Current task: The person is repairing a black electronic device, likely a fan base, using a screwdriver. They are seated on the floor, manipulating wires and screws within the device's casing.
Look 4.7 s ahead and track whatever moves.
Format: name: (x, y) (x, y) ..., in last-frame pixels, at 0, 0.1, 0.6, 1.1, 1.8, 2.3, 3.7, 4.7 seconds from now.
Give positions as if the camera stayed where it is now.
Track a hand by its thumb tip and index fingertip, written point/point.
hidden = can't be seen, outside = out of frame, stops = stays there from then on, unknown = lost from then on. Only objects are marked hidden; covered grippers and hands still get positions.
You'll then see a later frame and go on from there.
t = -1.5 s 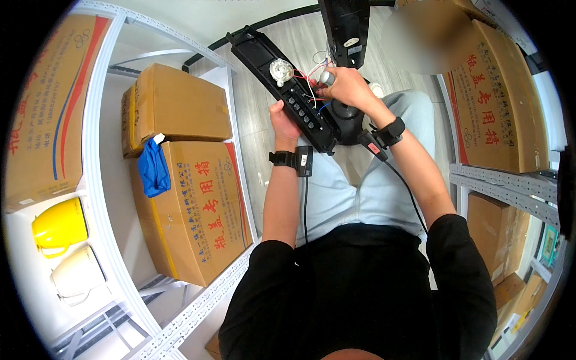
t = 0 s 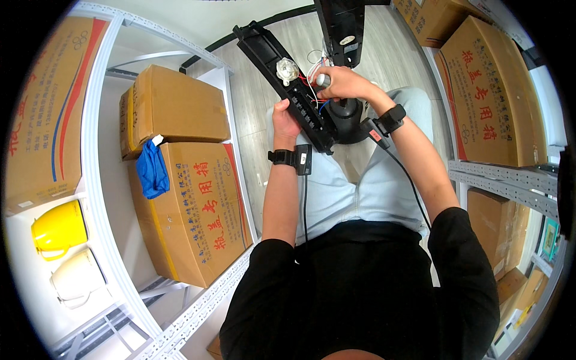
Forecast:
gray and white screwdriver: (323, 81) (322, 82) (324, 79) (320, 83) (344, 65) (388, 67) (357, 34) (359, 39)
black fan control panel cover: (287, 87) (288, 87) (286, 86) (292, 85) (288, 82) (283, 60) (314, 25) (320, 29)
left hand: (283, 100)/(301, 84) (283, 100)/(301, 83) (281, 99)/(299, 83) (288, 100)/(306, 86) (304, 95)/(302, 77) (298, 74)/(293, 60) (309, 49)/(309, 44) (316, 45)/(317, 39)
right hand: (320, 95)/(315, 85) (319, 98)/(316, 81) (322, 94)/(317, 83) (327, 98)/(317, 87) (335, 71)/(336, 67) (375, 48)/(376, 46) (345, 31)/(341, 31) (353, 44)/(355, 42)

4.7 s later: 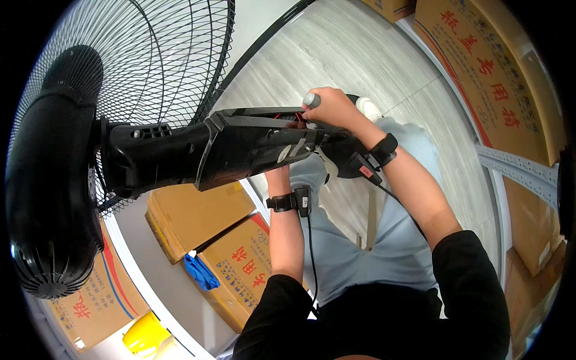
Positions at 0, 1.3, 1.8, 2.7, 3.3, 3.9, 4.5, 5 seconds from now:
gray and white screwdriver: (311, 102) (348, 122) (349, 120) (345, 123) (347, 121) (345, 121) (344, 120) (360, 119)
black fan control panel cover: (265, 114) (285, 110) (291, 106) (291, 107) (290, 107) (286, 107) (300, 107) (308, 103)
left hand: (273, 134)/(272, 123) (277, 141)/(279, 121) (272, 137)/(275, 115) (270, 139)/(274, 118) (267, 138)/(273, 118) (258, 141)/(268, 116) (288, 119)/(312, 117) (290, 119)/(312, 121)
right hand: (307, 114)/(309, 108) (323, 94)/(325, 99) (326, 94)/(321, 88) (324, 95)/(319, 93) (326, 91)/(320, 91) (323, 90)/(320, 92) (323, 84)/(320, 90) (329, 81)/(332, 104)

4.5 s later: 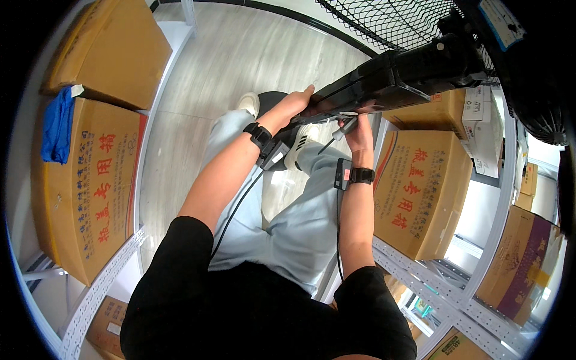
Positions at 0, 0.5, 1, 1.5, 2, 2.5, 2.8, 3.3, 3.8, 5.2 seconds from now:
gray and white screwdriver: (341, 131) (341, 140) (340, 139) (357, 133) (359, 127) (378, 130) (381, 119) (374, 117) (352, 123) (353, 132)
black fan control panel cover: (328, 94) (329, 97) (332, 93) (336, 80) (337, 77) (342, 75) (344, 71) (343, 66) (337, 58) (331, 79)
left hand: (313, 88)/(321, 105) (313, 89)/(312, 106) (313, 93)/(309, 93) (347, 115)/(338, 72) (346, 105)/(337, 70) (349, 97)/(341, 66) (347, 95)/(340, 61) (351, 88)/(342, 54) (345, 77)/(337, 45) (68, 174)/(61, 169)
right hand: (365, 106)/(351, 103) (356, 105)/(337, 114) (355, 105)/(338, 113) (381, 113)/(367, 100) (366, 99)/(366, 99) (399, 100)/(394, 75) (391, 78)/(382, 76) (380, 77)/(368, 72) (380, 95)/(368, 77) (380, 123)/(373, 125)

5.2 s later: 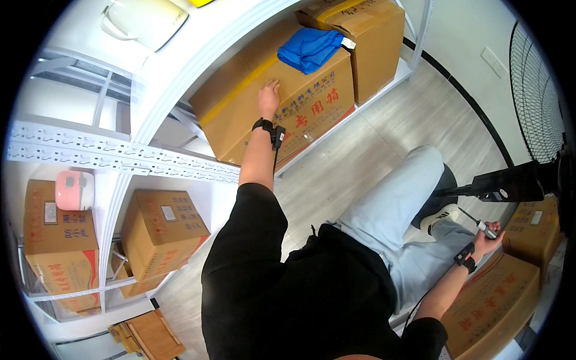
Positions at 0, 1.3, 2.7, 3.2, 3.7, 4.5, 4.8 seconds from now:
small metal screws: hidden hidden hidden (375, 87) (465, 179) (461, 177) (460, 177)
left hand: (280, 86)/(276, 77) (275, 85)/(271, 83) (284, 82)/(279, 90) (370, 85)/(371, 89) (470, 174)/(472, 174) (468, 169)/(471, 172) (467, 170)/(471, 170)
right hand: (503, 231)/(498, 230) (504, 232)/(499, 228) (506, 234)/(501, 234) (502, 239)/(494, 221) (492, 251)/(488, 237) (478, 239)/(479, 231) (478, 239)/(478, 230)

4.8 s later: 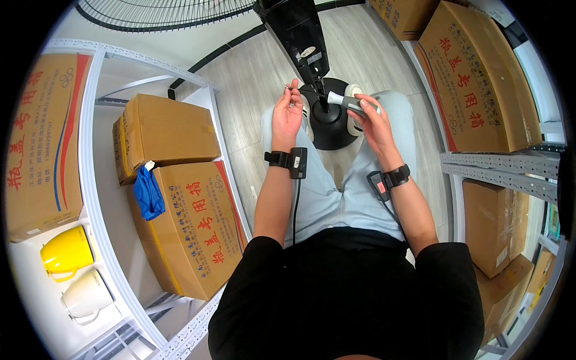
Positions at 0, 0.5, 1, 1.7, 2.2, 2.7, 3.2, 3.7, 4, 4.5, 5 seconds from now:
gray and white screwdriver: (344, 102) (339, 104) (340, 111) (344, 124) (339, 123) (337, 120) (337, 115) (343, 113) (339, 115) stops
small metal screws: (292, 102) (291, 101) (290, 93) (309, 99) (309, 99) (312, 98) hidden hidden hidden hidden hidden
left hand: (286, 91)/(288, 85) (284, 90)/(288, 86) (287, 92)/(292, 90) (310, 89)/(315, 88) (310, 87)/(314, 86) (311, 88)/(316, 86) (308, 86)/(303, 72) stops
right hand: (364, 101)/(356, 95) (354, 111)/(350, 101) (350, 121)/(348, 108) (343, 132)/(348, 127) (340, 129)/(342, 126) (341, 124)/(342, 123) (342, 120)/(341, 119) (351, 115)/(347, 117) (348, 116)/(344, 120) (347, 119)/(343, 123) (348, 118)/(345, 125)

